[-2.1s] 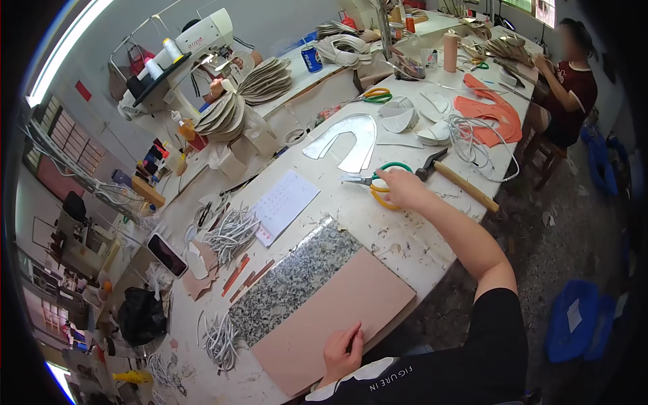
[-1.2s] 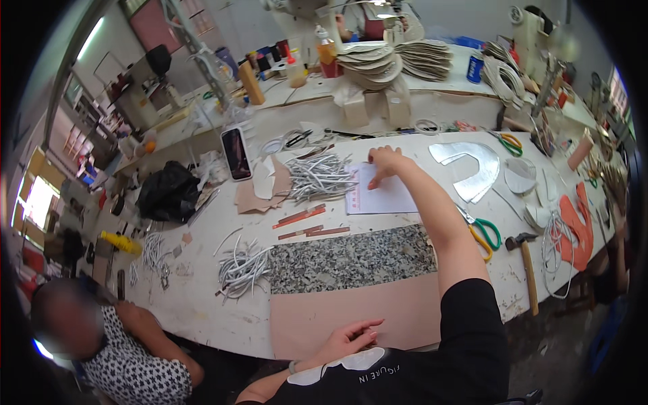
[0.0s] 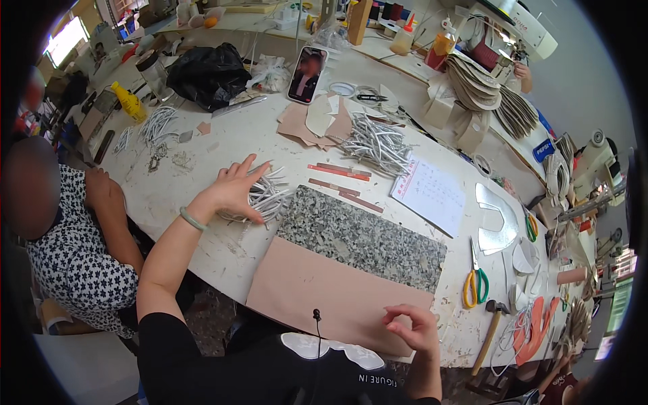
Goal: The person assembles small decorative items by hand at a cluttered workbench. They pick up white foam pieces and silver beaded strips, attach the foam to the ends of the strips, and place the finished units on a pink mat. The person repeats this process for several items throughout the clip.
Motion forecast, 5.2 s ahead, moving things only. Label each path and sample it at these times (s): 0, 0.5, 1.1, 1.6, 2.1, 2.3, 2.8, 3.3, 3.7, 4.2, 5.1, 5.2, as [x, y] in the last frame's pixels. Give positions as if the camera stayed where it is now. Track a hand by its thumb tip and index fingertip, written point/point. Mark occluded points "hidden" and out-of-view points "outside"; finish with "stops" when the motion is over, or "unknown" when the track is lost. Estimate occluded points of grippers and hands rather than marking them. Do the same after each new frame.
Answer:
bundle of silver cords: [262, 194] [259, 196] [226, 188] [236, 188] [247, 209] [249, 207] [232, 177] [237, 172] [228, 176] stops
flat silver strip: [238, 106] [238, 106] [238, 106] [238, 106] [238, 106] [238, 106] [238, 106] [238, 106] [238, 106] [238, 106] [245, 106] [254, 101]
left hand: [258, 226]/[263, 162] [252, 220]/[255, 165] [232, 192]/[232, 176] [228, 204]/[233, 176] [234, 216]/[242, 197] [236, 214]/[243, 193] [225, 193]/[225, 165] [240, 188]/[230, 144] [232, 153]/[235, 147] [222, 116]/[221, 108] [248, 111]/[243, 105] [255, 108]/[252, 102]
right hand: [386, 327]/[388, 310] [372, 327]/[374, 315] [374, 324]/[376, 313] [376, 321]/[378, 311] [374, 322]/[375, 312] [372, 322]/[374, 312] [376, 320]/[376, 311] [390, 318]/[387, 311] [399, 318]/[394, 314] [402, 316]/[398, 312] [401, 318]/[396, 312] [398, 320]/[395, 314]

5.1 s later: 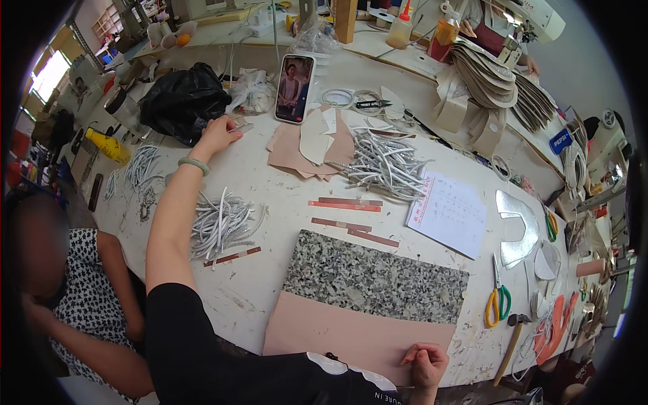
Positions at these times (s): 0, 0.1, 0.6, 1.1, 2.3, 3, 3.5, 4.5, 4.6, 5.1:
flat silver strip: [233, 131] [241, 125] [390, 291] [528, 226] [522, 224] stops
clear plastic bag of beige tabs: [253, 92] [253, 92] [253, 92] [259, 91] [354, 316] [375, 319] [353, 328] [364, 313] [374, 296] [353, 306]
left hand: [238, 136]/[231, 129] [245, 132]/[240, 125] [379, 299]/[397, 290] [249, 90]/[250, 76] [346, 325]/[349, 316] [342, 317]/[344, 305] [325, 320]/[316, 311] [313, 271]/[333, 272] [332, 273]/[341, 262] [337, 296]/[340, 264]
right hand: [422, 353]/[418, 346] [420, 354]/[416, 348] [392, 303]/[393, 284] [529, 242]/[543, 234] [375, 320]/[375, 318] [410, 318]/[408, 319] [380, 332]/[394, 337] [428, 332]/[411, 339] [437, 309]/[421, 301] [374, 324]/[379, 320]

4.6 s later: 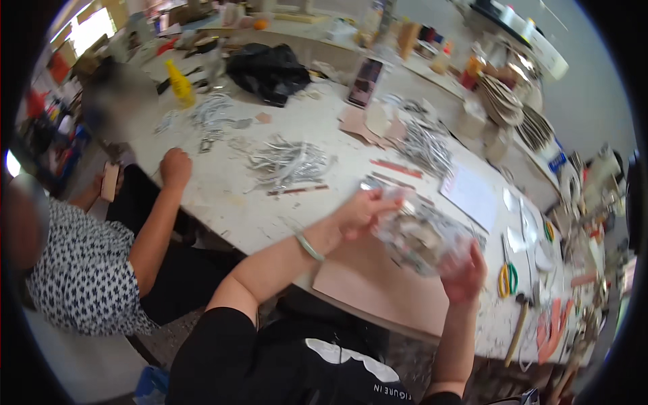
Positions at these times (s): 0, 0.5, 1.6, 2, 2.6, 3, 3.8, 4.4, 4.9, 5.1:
bundle of silver cords: [289, 164] [289, 164] [289, 164] [289, 164] [289, 164] [289, 164] [286, 163] [290, 153] [440, 152] [494, 227]
clear plastic bag of beige tabs: [421, 238] [407, 240] stops
beige adhesive tab: hidden hidden [409, 255] [389, 263] [346, 266] [256, 208] [253, 223] [246, 217] [242, 214] [314, 289]
left hand: [396, 205]/[401, 201] [399, 225]/[404, 197] [393, 260]/[399, 251] [383, 266]/[386, 261] [323, 261]/[330, 259] [244, 211]/[249, 209] [241, 222]/[243, 222] [234, 215]/[236, 215] [234, 213]/[236, 212] [303, 273]/[298, 272]
right hand: [473, 246]/[460, 239] [430, 249]/[436, 241] [416, 268]/[418, 256] [400, 271]/[403, 260] [373, 280]/[369, 271] [306, 288]/[314, 279] [307, 187]/[293, 141] [307, 173]/[299, 137] [449, 191]/[443, 139] [489, 260]/[495, 220]

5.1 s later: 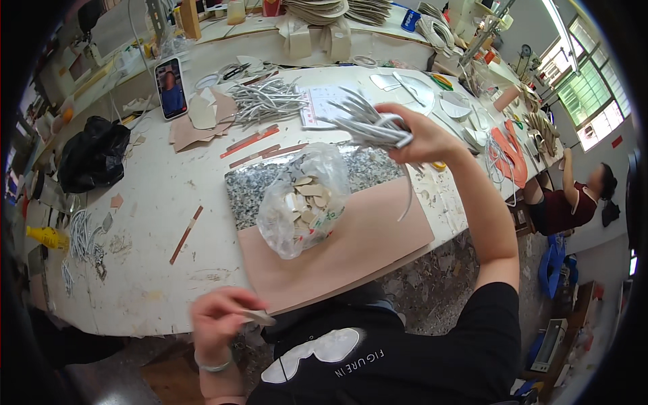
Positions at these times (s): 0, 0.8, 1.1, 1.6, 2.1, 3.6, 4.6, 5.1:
bundle of silver cords: [375, 126] [364, 167] stops
beige adhesive tab: [259, 317] [311, 238] [333, 268] [333, 264] [307, 255] [297, 268] [294, 266] [321, 252]
silver cord: hidden hidden hidden hidden hidden [308, 265] [347, 281] [354, 282]
left hand: [238, 313]/[234, 315] [296, 239]/[298, 239] [323, 266]/[324, 258] [323, 267]/[326, 258] [299, 258]/[299, 248] [292, 271]/[286, 264] [263, 275]/[241, 240] [104, 172]/[101, 164]
right hand: [395, 157]/[373, 115] [360, 208]/[357, 167] [344, 269]/[330, 251] [374, 192]/[369, 182] [383, 172]/[377, 169] [321, 261]/[328, 260] [311, 272]/[313, 269] [329, 262]/[334, 262]

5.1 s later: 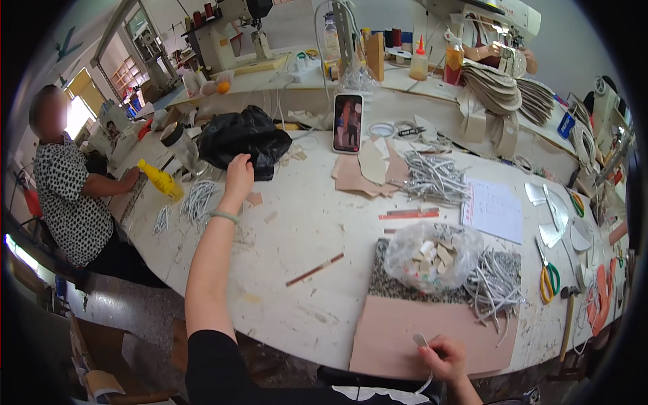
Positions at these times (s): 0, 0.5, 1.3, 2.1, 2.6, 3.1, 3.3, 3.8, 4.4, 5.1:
beige adhesive tab: [420, 340] [428, 353] [427, 346] [425, 341] [420, 334] [416, 338] [422, 337] [425, 339] [408, 351] [396, 375]
silver cord: [430, 376] hidden hidden [427, 368] [426, 365] [424, 373] [427, 372] [430, 375] [427, 390] [435, 374]
black plastic bag: [244, 140] [246, 140] [249, 158] [254, 154] stops
bunch of white foam pieces: hidden hidden hidden [241, 145] [287, 181] [348, 291] stops
single white foam piece: hidden hidden hidden hidden hidden hidden [347, 303] [339, 305] [370, 338] [398, 366]
left hand: [250, 165]/[249, 156] [232, 137]/[231, 137] [242, 147]/[240, 142] [242, 134]/[243, 138] [278, 190]/[273, 179] [343, 299]/[334, 259] [326, 300]/[323, 271] [347, 310]/[346, 298] [370, 340]/[377, 322] [389, 364]/[401, 354]
right hand: [422, 351]/[425, 353] [427, 359]/[430, 360] [424, 355]/[427, 356] [425, 349]/[428, 351] [423, 344]/[424, 344] [418, 348]/[420, 345] [422, 346]/[424, 345] [425, 345]/[424, 345] [412, 360]/[405, 359] [413, 375]/[413, 368]

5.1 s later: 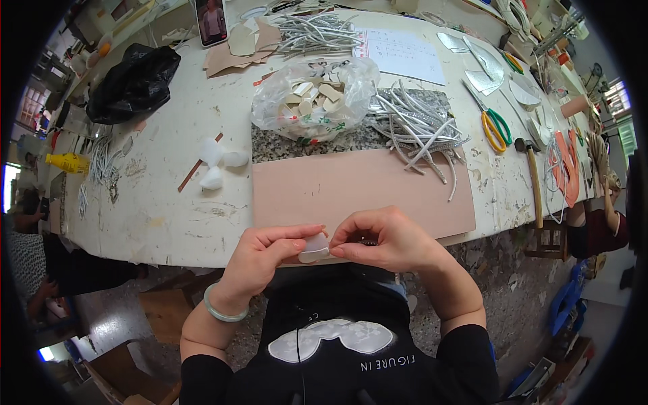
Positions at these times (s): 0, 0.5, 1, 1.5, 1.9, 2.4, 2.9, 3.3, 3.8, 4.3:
beige adhesive tab: [313, 256] [320, 253] [321, 250] [323, 244] [322, 218] [319, 224] [319, 224] [319, 224] [319, 224] hidden
silver cord: [364, 243] [367, 243] [368, 242] [373, 235] [377, 218] stops
single white foam piece: [315, 244] [320, 250] [319, 247] [321, 239] [322, 216] [317, 225] [317, 225] [317, 225] [317, 225] hidden
silver cord: hidden hidden hidden hidden hidden [403, 92] [451, 89] [368, 140] [364, 206] [491, 235]
beige adhesive tab: hidden hidden hidden hidden hidden hidden [331, 91] [335, 124] [339, 178] [357, 208]
left hand: [302, 243]/[317, 228] [310, 253]/[320, 235] [312, 251]/[318, 234] [314, 235]/[319, 217] [322, 219]/[322, 198] [301, 166]/[299, 144] [317, 94]/[331, 86] [328, 132]/[334, 116] [332, 186]/[339, 180] [334, 211]/[339, 208]
right hand: [339, 252]/[337, 243] [337, 250]/[334, 244] [334, 247]/[332, 241] [338, 236]/[337, 233] [373, 188]/[377, 179] [401, 97]/[403, 90] [450, 76]/[443, 63] [371, 136]/[355, 112] [369, 197]/[360, 172] [451, 247]/[454, 246]

